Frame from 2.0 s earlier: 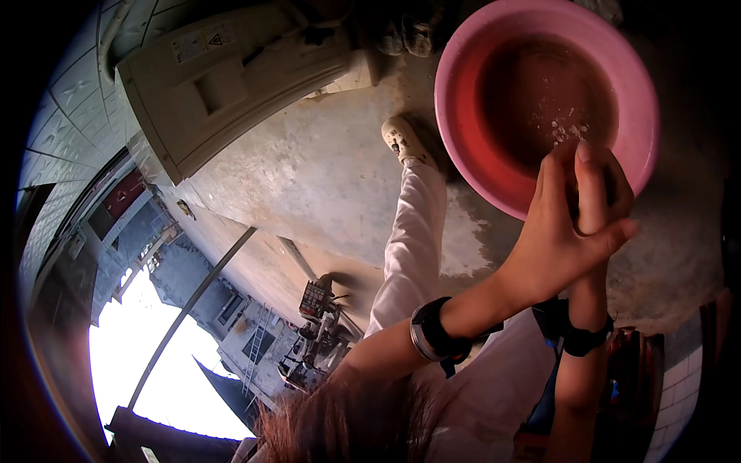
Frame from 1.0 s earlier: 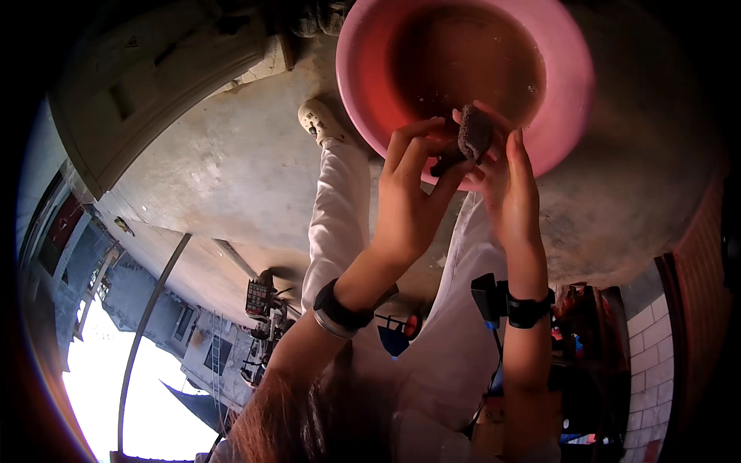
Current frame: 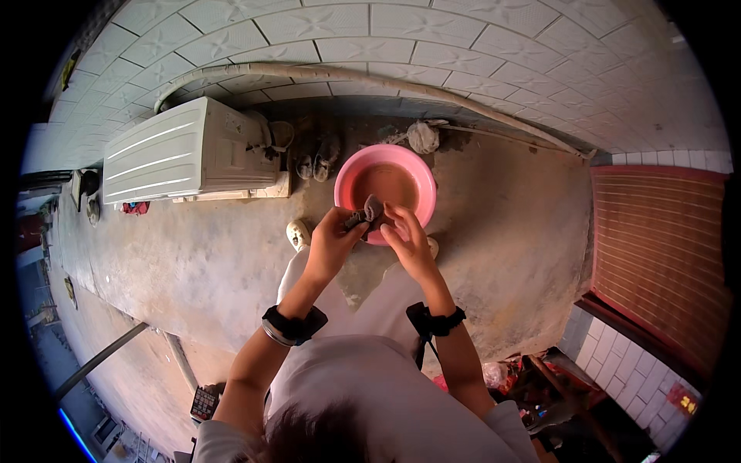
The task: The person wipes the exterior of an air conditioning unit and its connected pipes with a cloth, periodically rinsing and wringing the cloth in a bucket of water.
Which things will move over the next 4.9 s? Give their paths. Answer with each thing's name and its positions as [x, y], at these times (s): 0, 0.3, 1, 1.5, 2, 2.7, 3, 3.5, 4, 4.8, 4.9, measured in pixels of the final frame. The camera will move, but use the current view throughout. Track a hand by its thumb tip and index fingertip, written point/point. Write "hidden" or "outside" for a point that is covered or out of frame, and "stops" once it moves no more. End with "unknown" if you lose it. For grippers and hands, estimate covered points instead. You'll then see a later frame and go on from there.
small grey-brown cloth: [366, 214] [370, 220] [184, 250] [157, 205] [184, 138] [175, 132] [165, 98] [171, 86] [188, 74] [222, 65] [222, 65]
left hand: [362, 225]/[357, 219] [361, 228]/[355, 222] [170, 259]/[174, 262] [132, 236]/[139, 231] [157, 169]/[164, 169] [170, 136]/[176, 131] [161, 103]/[166, 98] [171, 89]/[173, 86] [187, 85]/[185, 77] [213, 81]/[219, 70] [214, 81]/[220, 70]
right hand: [384, 228]/[390, 202] [391, 210]/[385, 196] [203, 228]/[195, 227] [153, 192]/[161, 181] [182, 126]/[188, 125] [178, 152]/[169, 139] [174, 113]/[163, 107] [180, 92]/[176, 90] [197, 85]/[195, 82] [229, 79]/[227, 73] [230, 79]/[228, 73]

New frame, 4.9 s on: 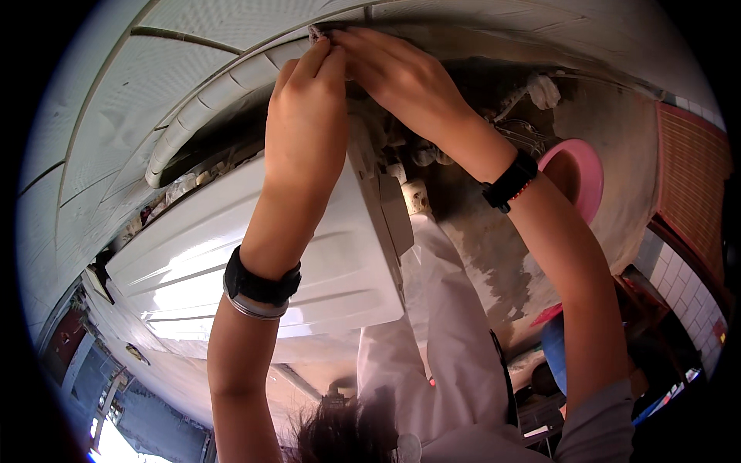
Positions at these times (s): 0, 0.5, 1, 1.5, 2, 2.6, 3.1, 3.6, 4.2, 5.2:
small grey-brown cloth: [324, 35] [384, 25] [401, 15] [461, 24] [495, 43] [437, 48] [431, 46] [468, 34] [513, 48] [474, 45]
left hand: [323, 85]/[335, 51] [391, 76]/[401, 50] [400, 63]/[422, 36] [463, 57]/[481, 42] [477, 73]/[490, 40] [456, 110]/[407, 83] [450, 101]/[423, 80] [481, 101]/[482, 55] [453, 86]/[473, 44] [440, 79]/[465, 40]
right hand: [362, 71]/[348, 56] [412, 67]/[405, 49] [427, 62]/[417, 44] [468, 61]/[466, 42] [494, 57]/[495, 38] [457, 78]/[451, 59] [438, 81]/[436, 51] [471, 66]/[473, 42] [527, 64]/[526, 45] [475, 62]/[478, 48]

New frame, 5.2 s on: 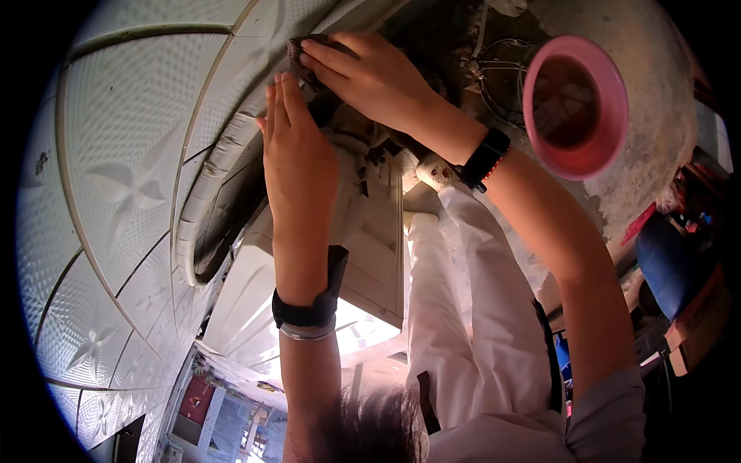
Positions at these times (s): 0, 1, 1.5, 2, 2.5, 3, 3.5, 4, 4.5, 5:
small grey-brown cloth: [310, 58] [370, 93] [349, 81] [322, 55] [315, 54] [345, 31] [375, 19] [377, 12] [392, 29] [597, 176]
left hand: [300, 127]/[288, 74] [299, 121]/[289, 73] [304, 121]/[294, 72] [305, 122]/[292, 75] [302, 127]/[290, 72] [303, 121]/[292, 74] [300, 118]/[294, 76] [302, 116]/[297, 77] [302, 121]/[296, 73] [295, 261]/[300, 200]
right hand: [328, 71]/[317, 57] [379, 82]/[376, 75] [363, 55]/[344, 52] [327, 64]/[323, 57] [317, 37]/[317, 41] [341, 15]/[340, 22] outside/[366, 5] outside/[369, 4] [417, 10]/[401, 14] [623, 182]/[607, 167]

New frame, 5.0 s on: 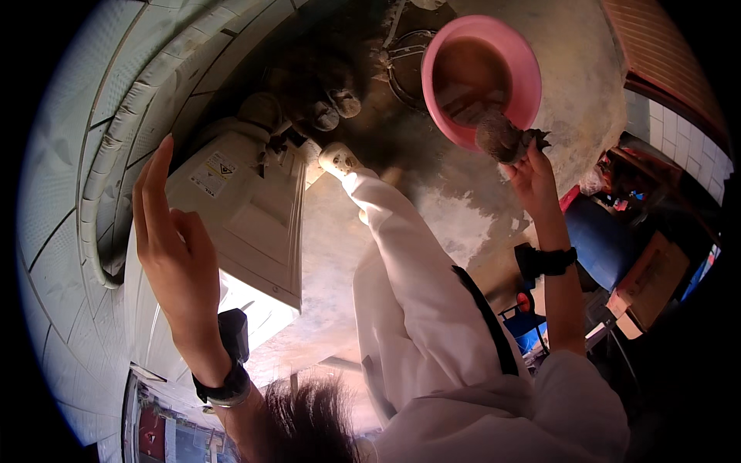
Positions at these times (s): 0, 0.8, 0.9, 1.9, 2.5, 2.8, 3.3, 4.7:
small grey-brown cloth: [504, 138] [611, 233] [613, 230] [620, 137] [544, 90] [487, 75] [479, 72] [467, 82]
left hand: [168, 214]/[171, 142] [353, 382]/[348, 364] [356, 383]/[351, 365] [482, 293]/[480, 270] [476, 269]/[468, 247] [497, 141]/[494, 124] [466, 119]/[462, 111] [473, 94]/[474, 87]
right hand: [534, 140]/[514, 129] [633, 243]/[620, 225] [634, 239]/[622, 221] [639, 141]/[624, 129] [549, 101]/[543, 76] [504, 93]/[489, 78] [474, 84]/[483, 72] [502, 78]/[496, 70]

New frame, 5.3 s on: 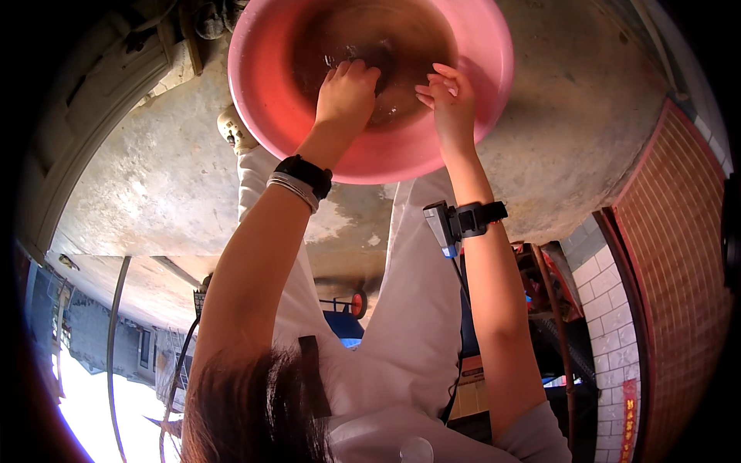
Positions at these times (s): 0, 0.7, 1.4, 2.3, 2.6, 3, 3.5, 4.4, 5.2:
small grey-brown cloth: [370, 64] [367, 74] [357, 93] [373, 80] [362, 93] [375, 108] [406, 116] [443, 130] [290, 177]
left hand: [364, 89]/[375, 74] [339, 63]/[338, 53] [353, 91]/[358, 85] [349, 83]/[343, 73] [355, 81]/[355, 78] [354, 125]/[357, 104] [320, 158]/[334, 135] [310, 187]/[316, 176] [302, 193]/[284, 170]
right hand: [434, 80]/[433, 67] [397, 69]/[397, 66] [375, 93]/[367, 72] [400, 72]/[401, 62] [379, 93]/[379, 81] [406, 93]/[382, 78] [395, 86]/[391, 79] [428, 92]/[435, 123] [405, 156]/[414, 126]

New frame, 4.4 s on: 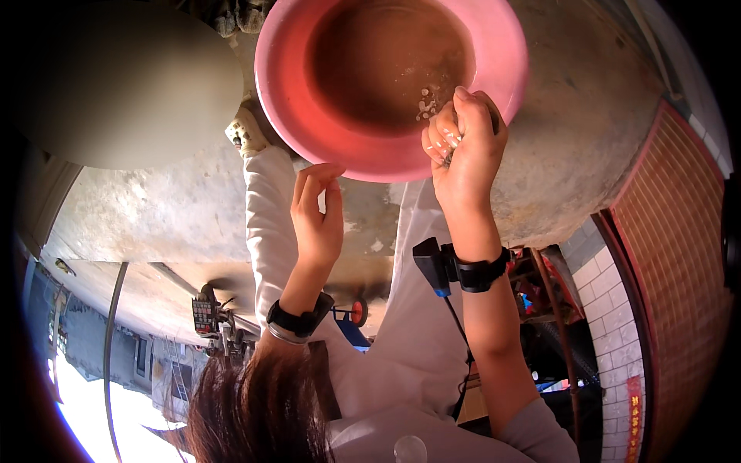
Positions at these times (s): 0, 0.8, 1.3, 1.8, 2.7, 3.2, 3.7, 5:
small grey-brown cloth: [472, 125] [323, 166] [206, 362] [676, 367] [659, 390] [688, 335] [715, 269] [656, 107]
left hand: [332, 183]/[339, 172] [335, 183]/[317, 158] [228, 373]/[208, 336] [677, 381]/[685, 353] [644, 404]/[649, 398] [688, 342]/[692, 329] [715, 280]/[719, 268] [639, 98]/[641, 100]
right hand: [459, 90]/[465, 118] [441, 148]/[445, 121] [577, 294]/[578, 300] [658, 343]/[672, 326] [671, 382]/[669, 379] [693, 335]/[693, 325] [715, 268]/[714, 259] [659, 109]/[657, 107]

